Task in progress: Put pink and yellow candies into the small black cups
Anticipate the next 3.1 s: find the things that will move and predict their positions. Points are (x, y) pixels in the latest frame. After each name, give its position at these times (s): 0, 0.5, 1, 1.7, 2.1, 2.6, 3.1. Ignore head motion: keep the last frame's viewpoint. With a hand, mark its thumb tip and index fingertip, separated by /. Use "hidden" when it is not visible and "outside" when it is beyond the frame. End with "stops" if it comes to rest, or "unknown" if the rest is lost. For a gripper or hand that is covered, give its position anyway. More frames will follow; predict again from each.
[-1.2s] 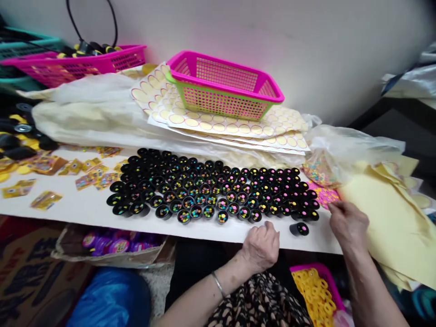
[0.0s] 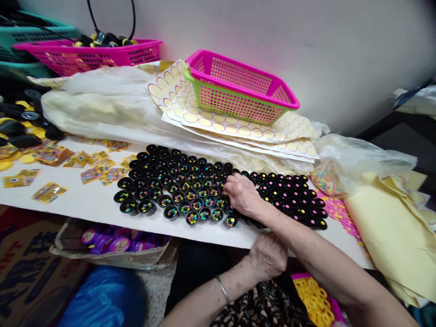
right hand: (226, 191)/(227, 195) (269, 186)/(265, 186) (355, 231)/(351, 225) (375, 257)/(369, 248) (349, 247)/(343, 239) (340, 240)/(329, 237) (337, 239)/(329, 240)

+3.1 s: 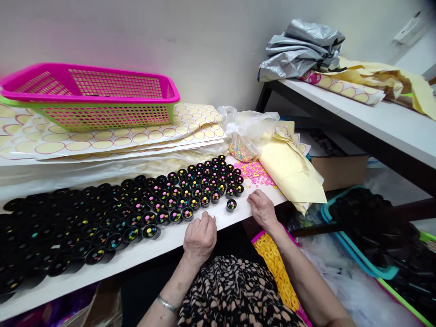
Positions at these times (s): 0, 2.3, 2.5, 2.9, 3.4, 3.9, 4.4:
right hand: (251, 200)/(248, 203) (125, 228)/(131, 229) (143, 202)/(150, 204) (278, 193)/(275, 195) (271, 195)/(270, 195) (138, 197)/(140, 202) (140, 198)/(146, 203)

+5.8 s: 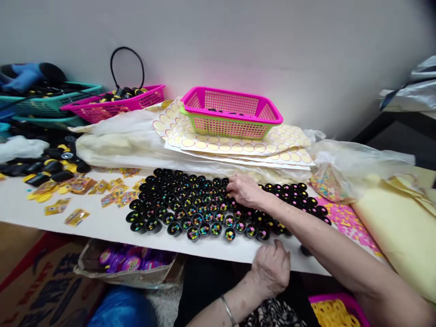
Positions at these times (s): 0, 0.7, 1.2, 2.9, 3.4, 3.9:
right hand: (230, 194)/(232, 196) (233, 190)/(237, 195) (291, 256)/(293, 266) unknown

